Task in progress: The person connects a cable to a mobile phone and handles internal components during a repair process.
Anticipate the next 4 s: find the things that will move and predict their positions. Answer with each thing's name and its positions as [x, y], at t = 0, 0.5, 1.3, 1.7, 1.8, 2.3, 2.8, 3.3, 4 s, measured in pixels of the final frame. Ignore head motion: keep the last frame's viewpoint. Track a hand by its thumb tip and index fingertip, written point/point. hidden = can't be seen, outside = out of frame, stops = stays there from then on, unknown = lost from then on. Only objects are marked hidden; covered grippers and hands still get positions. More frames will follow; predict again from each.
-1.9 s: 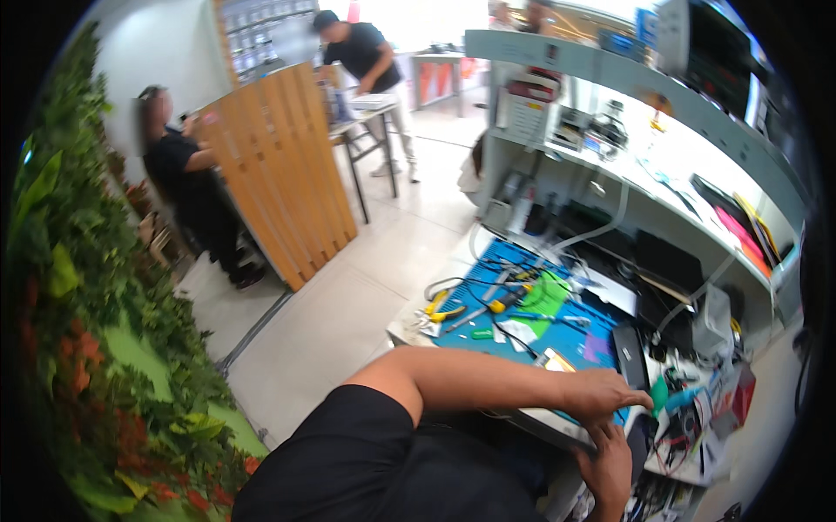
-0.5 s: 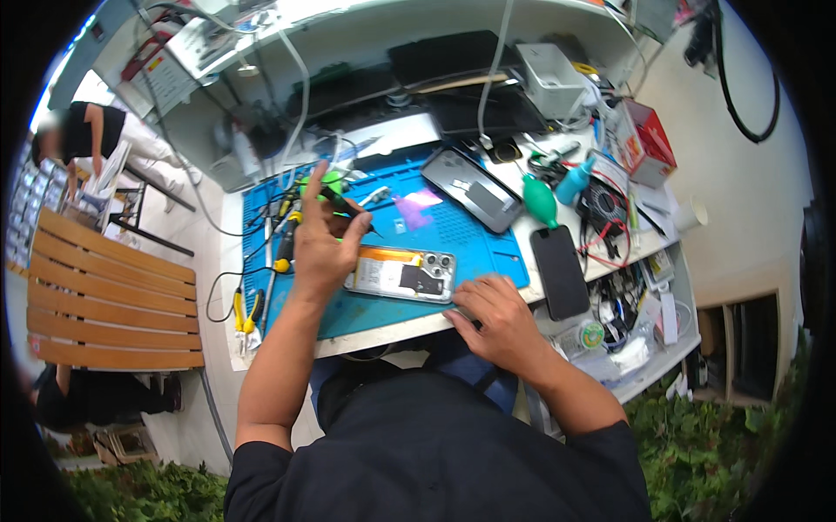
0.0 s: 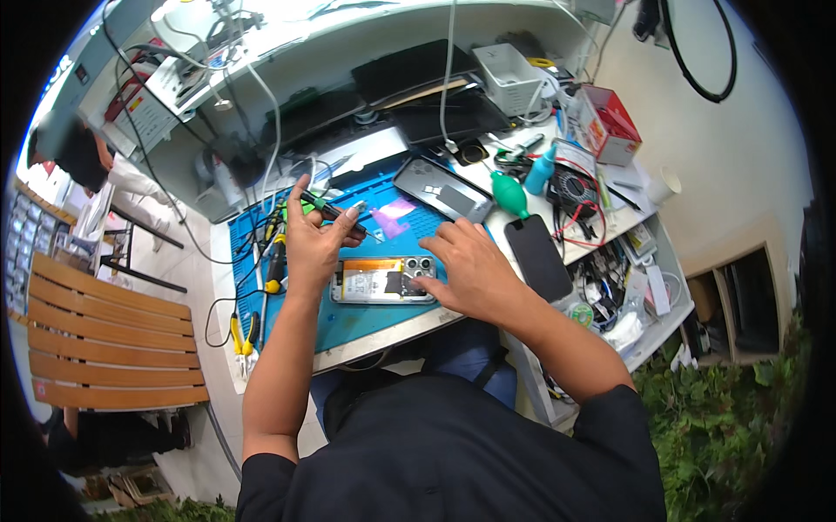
black and green precision screwdriver: [329, 211] [379, 229] [377, 233] [393, 245] [402, 258] [403, 252] [413, 258] [386, 249] [328, 215]
left hand: [354, 212]/[312, 179] [406, 232]/[365, 191] [404, 240]/[363, 198] [417, 260]/[392, 214] [424, 269]/[412, 240] [400, 259]/[412, 248] [411, 258]/[439, 236] [401, 256]/[404, 187] [342, 230]/[307, 173]
right hand: [420, 283]/[425, 249] [421, 308]/[434, 266] [422, 309]/[436, 267] [422, 308]/[434, 265] [422, 307]/[433, 264] [423, 307]/[432, 264] [426, 308]/[434, 270] [429, 307]/[427, 275] [431, 308]/[433, 283]

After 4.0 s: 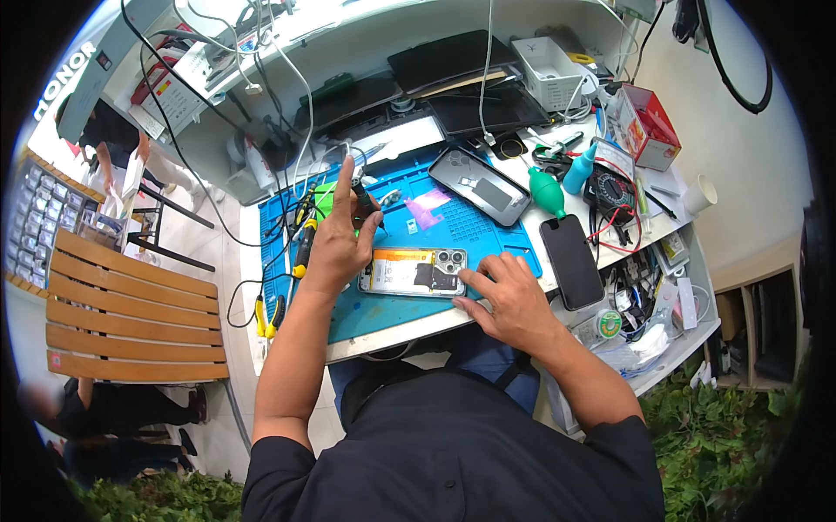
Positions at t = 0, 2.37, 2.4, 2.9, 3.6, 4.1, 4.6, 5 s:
black and green precision screwdriver: [362, 201] [416, 230] [418, 236] [414, 223] [414, 224] [416, 197] [395, 207] [392, 214]
left hand: [375, 217]/[342, 158] [431, 240]/[414, 202] [432, 244]/[421, 210] [419, 227]/[433, 211] [416, 228]/[441, 180] [435, 212]/[410, 149] [417, 210]/[375, 164] [414, 215]/[378, 178]

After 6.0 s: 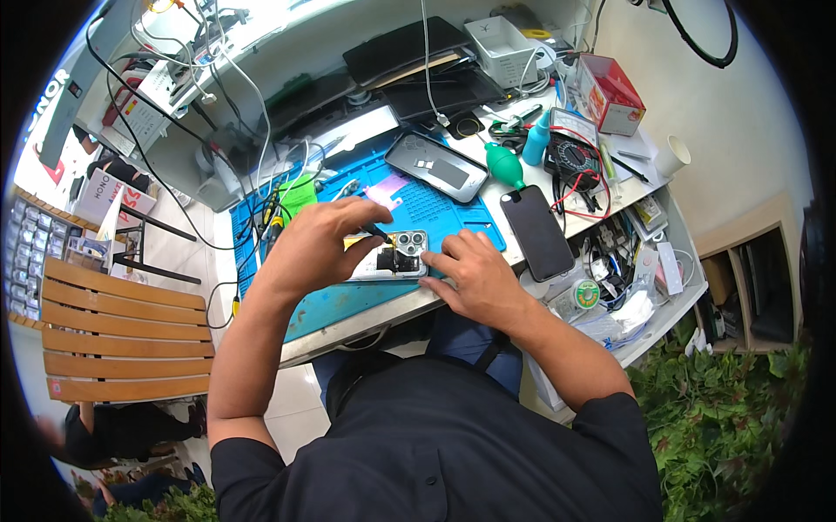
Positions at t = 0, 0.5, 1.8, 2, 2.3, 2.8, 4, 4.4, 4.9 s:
black and green precision screwdriver: [374, 231] [372, 229] [409, 142] [404, 136] [388, 139] [407, 142] [370, 198] [374, 201] [376, 203]
left hand: [375, 240]/[379, 221] [376, 233]/[402, 214] [424, 156]/[398, 96] [424, 154]/[390, 95] [414, 153]/[378, 99] [430, 155]/[396, 105] [399, 204]/[350, 156] [403, 208]/[350, 156] [408, 214]/[354, 157]
right hand: [427, 285]/[427, 261] [427, 285]/[428, 263] [419, 286]/[425, 268] [419, 287]/[425, 269] [421, 285]/[422, 262] [419, 286]/[425, 268] [438, 249]/[440, 245] stops

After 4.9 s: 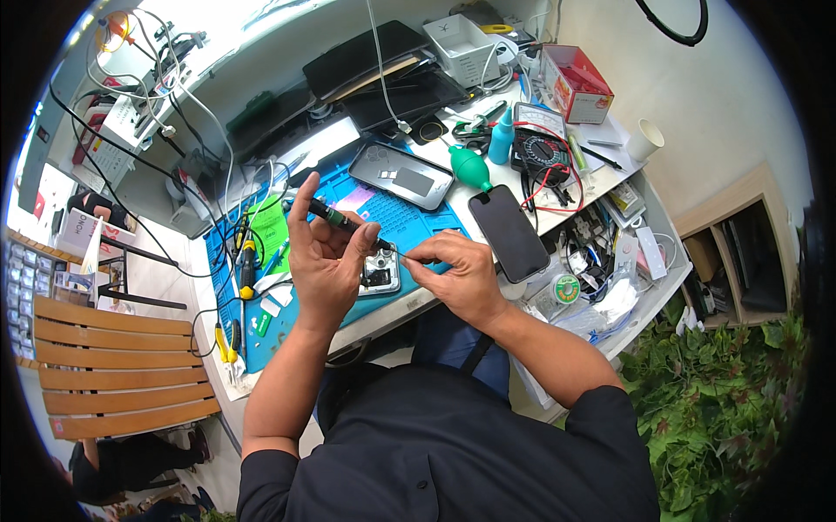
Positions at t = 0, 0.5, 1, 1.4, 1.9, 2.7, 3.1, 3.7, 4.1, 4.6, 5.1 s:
black and green precision screwdriver: [340, 221] [373, 249] [364, 256] [365, 256] [369, 264] [366, 276] [364, 258] [371, 156] [374, 151] [329, 141] [336, 145]
left hand: [373, 228]/[313, 176] [397, 260]/[369, 207] [382, 264]/[354, 215] [387, 266]/[359, 219] [380, 276]/[380, 259] [369, 276]/[393, 251] [383, 276]/[389, 214] [394, 177]/[366, 118] [391, 174]/[379, 118] [348, 155]/[326, 108] [359, 161]/[335, 116]
right hand: [409, 266]/[412, 261] [405, 275]/[411, 269] [400, 295]/[402, 276] [400, 296]/[402, 277] [400, 299]/[399, 291] [408, 301]/[406, 296] [405, 296]/[399, 282] [401, 301]/[401, 297] [400, 307]/[398, 300] [443, 228]/[446, 200] [433, 233]/[437, 229]

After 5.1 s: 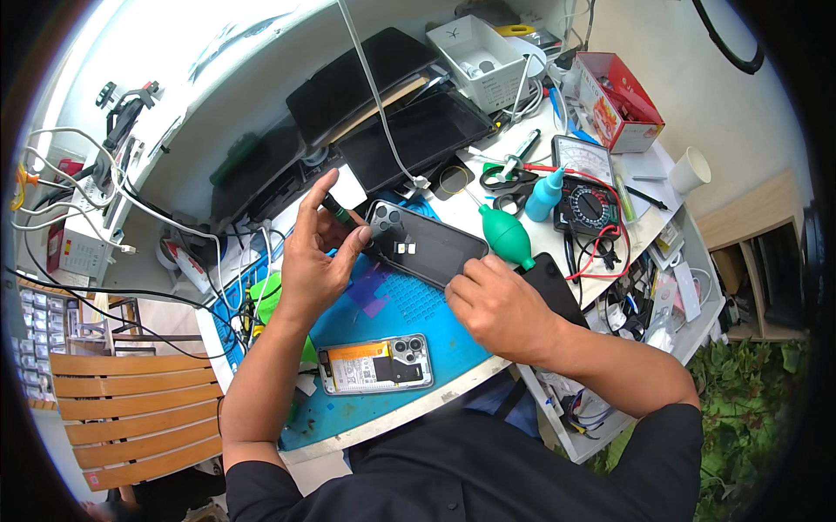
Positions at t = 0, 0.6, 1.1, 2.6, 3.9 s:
black and green precision screwdriver: [340, 213] [327, 212] [291, 279] [240, 345] [288, 404]
small SIM card tray: [406, 248] [406, 248] [406, 248] [402, 267] [449, 340]
left hand: [371, 231]/[334, 172] [354, 223]/[314, 169] [316, 291]/[272, 242] [263, 358]/[213, 311] [294, 412]/[273, 372]
right hand: [466, 311]/[469, 305] [465, 309]/[470, 305] [467, 318]/[455, 309] [416, 264]/[421, 255] [446, 294]/[452, 244]

